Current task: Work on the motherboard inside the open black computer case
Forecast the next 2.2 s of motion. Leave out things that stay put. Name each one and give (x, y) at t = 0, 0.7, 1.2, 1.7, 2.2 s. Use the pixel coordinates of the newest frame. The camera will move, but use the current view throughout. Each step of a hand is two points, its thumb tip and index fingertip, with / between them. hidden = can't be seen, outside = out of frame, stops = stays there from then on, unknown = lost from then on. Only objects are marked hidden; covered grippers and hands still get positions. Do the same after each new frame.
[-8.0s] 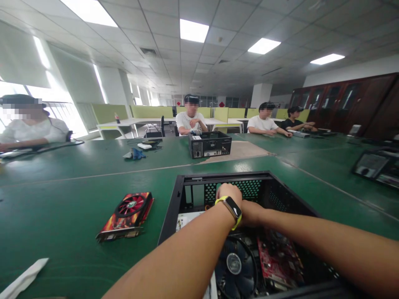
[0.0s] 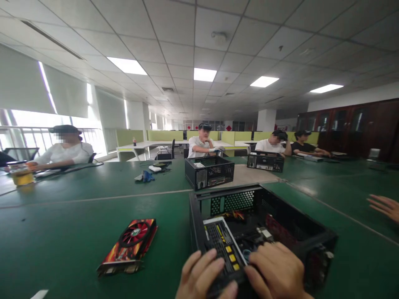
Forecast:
open black computer case: (259, 241) (221, 190) (238, 206) (227, 206) (223, 209)
red graphics card: (130, 246) (137, 239) (125, 246) stops
right hand: (249, 263)/(250, 262) (208, 195)/(216, 188) (217, 254)/(223, 258) (224, 225)/(222, 207) (261, 237)/(262, 223)

